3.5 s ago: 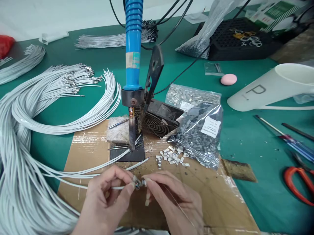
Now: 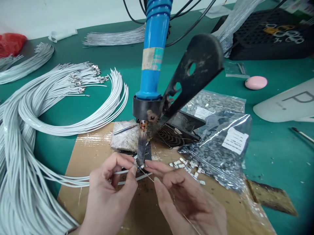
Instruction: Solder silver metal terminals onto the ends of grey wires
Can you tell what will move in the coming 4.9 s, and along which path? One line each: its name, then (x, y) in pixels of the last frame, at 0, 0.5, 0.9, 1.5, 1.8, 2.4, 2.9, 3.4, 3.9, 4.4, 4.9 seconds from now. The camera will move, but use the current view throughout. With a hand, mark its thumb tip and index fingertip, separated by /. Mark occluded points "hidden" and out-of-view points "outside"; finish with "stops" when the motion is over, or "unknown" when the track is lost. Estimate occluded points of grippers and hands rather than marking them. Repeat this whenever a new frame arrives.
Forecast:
right hand: (155, 176)/(161, 196) (155, 175)/(161, 194) (155, 175)/(162, 195) (154, 176)/(159, 193) (154, 175)/(158, 194) (153, 175)/(157, 191) (151, 175)/(156, 193) stops

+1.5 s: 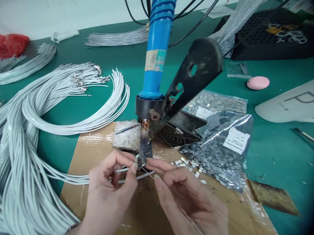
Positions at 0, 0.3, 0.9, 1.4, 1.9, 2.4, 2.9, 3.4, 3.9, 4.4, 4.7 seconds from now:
grey wire: (120, 170) (120, 171) (120, 171) (120, 172) (119, 172) (120, 173) (120, 173) (120, 174) (121, 174) (129, 221) (128, 191)
thin solder wire: (179, 206) (178, 207) (178, 207) (178, 207) (179, 207) (180, 209) (179, 209) (177, 210) (178, 212) (245, 202) (226, 202)
silver metal terminal: (142, 166) (142, 166) (143, 166) (143, 166) (143, 167) (143, 168) (143, 168) (143, 169) (144, 169) (159, 231) (153, 188)
left hand: (136, 166)/(134, 171) (136, 166)/(133, 171) (137, 167)/(135, 173) (137, 168)/(135, 173) (137, 168)/(135, 174) (136, 168)/(135, 174) (137, 170)/(136, 175) (137, 171)/(135, 176) (134, 169)/(135, 176) (138, 208)/(145, 219) (108, 183)/(116, 180)

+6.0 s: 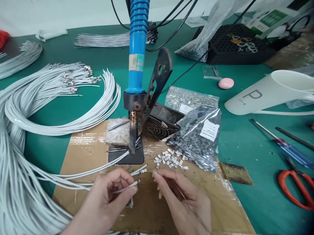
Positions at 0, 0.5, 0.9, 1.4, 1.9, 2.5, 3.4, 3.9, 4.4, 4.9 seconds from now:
grey wire: (120, 191) (117, 191) (118, 195) (122, 194) (115, 191) (117, 189) (115, 186) (116, 187) (117, 186) (117, 180)
thin solder wire: (187, 202) (175, 206) (174, 208) (175, 206) (161, 206) (166, 204) (172, 204) (173, 202) (174, 201) (174, 197)
silver metal terminal: (154, 174) (138, 186) (139, 192) (141, 185) (134, 181) (137, 181) (138, 180) (139, 179) (139, 181) (141, 174)
left hand: (141, 185)/(135, 191) (137, 185)/(135, 197) (135, 188)/(132, 206) (130, 187)/(136, 197) (132, 178)/(127, 185) (136, 178)/(130, 184) (136, 179)/(127, 185) (132, 180)/(130, 185) (135, 181)/(132, 185) (135, 177)/(131, 181)
right hand: (156, 173)/(153, 174) (137, 184)/(134, 182) (136, 191)/(134, 192) (139, 185)/(137, 193) (133, 181)/(129, 182) (137, 177)/(131, 180) (139, 180)/(138, 176) (141, 176)/(139, 179) (142, 178)/(139, 177) (159, 170)/(144, 161)

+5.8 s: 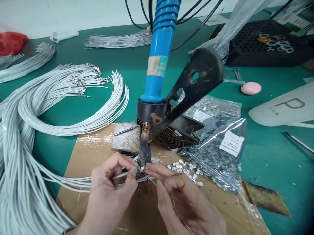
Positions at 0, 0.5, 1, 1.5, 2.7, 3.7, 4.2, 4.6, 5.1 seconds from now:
thin solder wire: (175, 206) (176, 205) (176, 206) (176, 207) (178, 209) (178, 212) stops

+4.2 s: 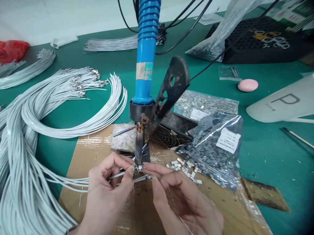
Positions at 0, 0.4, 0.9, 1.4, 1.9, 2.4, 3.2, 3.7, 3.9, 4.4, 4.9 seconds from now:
grey wire: (117, 176) (117, 176) (117, 176) (117, 176) (117, 176) (118, 175) (116, 173) (116, 173) (117, 174) (127, 209) (125, 189)
thin solder wire: (173, 208) (174, 208) (172, 208) (173, 209) (173, 209) (174, 208) (173, 209) (173, 210) (174, 211) (199, 233) (231, 211)
silver metal terminal: (140, 168) (140, 168) (140, 168) (140, 168) (140, 168) (140, 167) (139, 166) (139, 166) (139, 167) (154, 203) (149, 181)
left hand: (134, 168)/(132, 176) (135, 168)/(132, 176) (135, 169)/(132, 176) (135, 168)/(133, 177) (135, 168)/(132, 176) (135, 167)/(134, 174) (134, 164)/(132, 173) (133, 165)/(132, 173) (135, 166)/(133, 173) (140, 195)/(142, 210) (112, 186)/(115, 186)
right hand: (153, 175)/(156, 194) (152, 176)/(156, 194) (150, 175)/(154, 194) (151, 174)/(154, 193) (152, 174)/(153, 193) (152, 174)/(154, 192) (149, 175)/(151, 189) (149, 174)/(151, 190) (150, 174)/(152, 190) (212, 182)/(198, 182) (251, 200)/(200, 190)

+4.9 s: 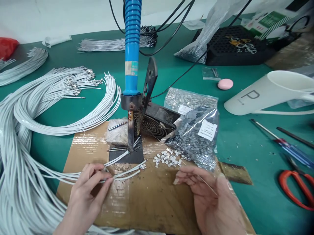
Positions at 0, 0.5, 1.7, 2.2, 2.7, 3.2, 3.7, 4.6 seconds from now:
grey wire: (121, 179) (121, 180) (121, 187) hidden hidden hidden hidden hidden
grey wire: hidden hidden hidden (120, 194) (120, 192) (120, 193) (121, 188) (120, 196)
thin solder wire: (206, 183) (197, 184) (182, 206) (179, 209) (175, 216) (174, 215) (174, 212) (171, 213)
silver metal terminal: (142, 169) (142, 170) (143, 179) stops
silver metal terminal: hidden hidden (152, 160) (149, 182) (139, 189) (139, 189) (139, 188) (139, 184)
left hand: (109, 177)/(111, 177) (104, 177)/(105, 181) unknown
right hand: (220, 172)/(184, 171) (202, 171)/(176, 171) (157, 164)/(155, 165) (150, 182)/(147, 183) (139, 189)/(134, 185) (139, 188)/(134, 185) (142, 188)/(135, 187) (141, 183)/(136, 192)

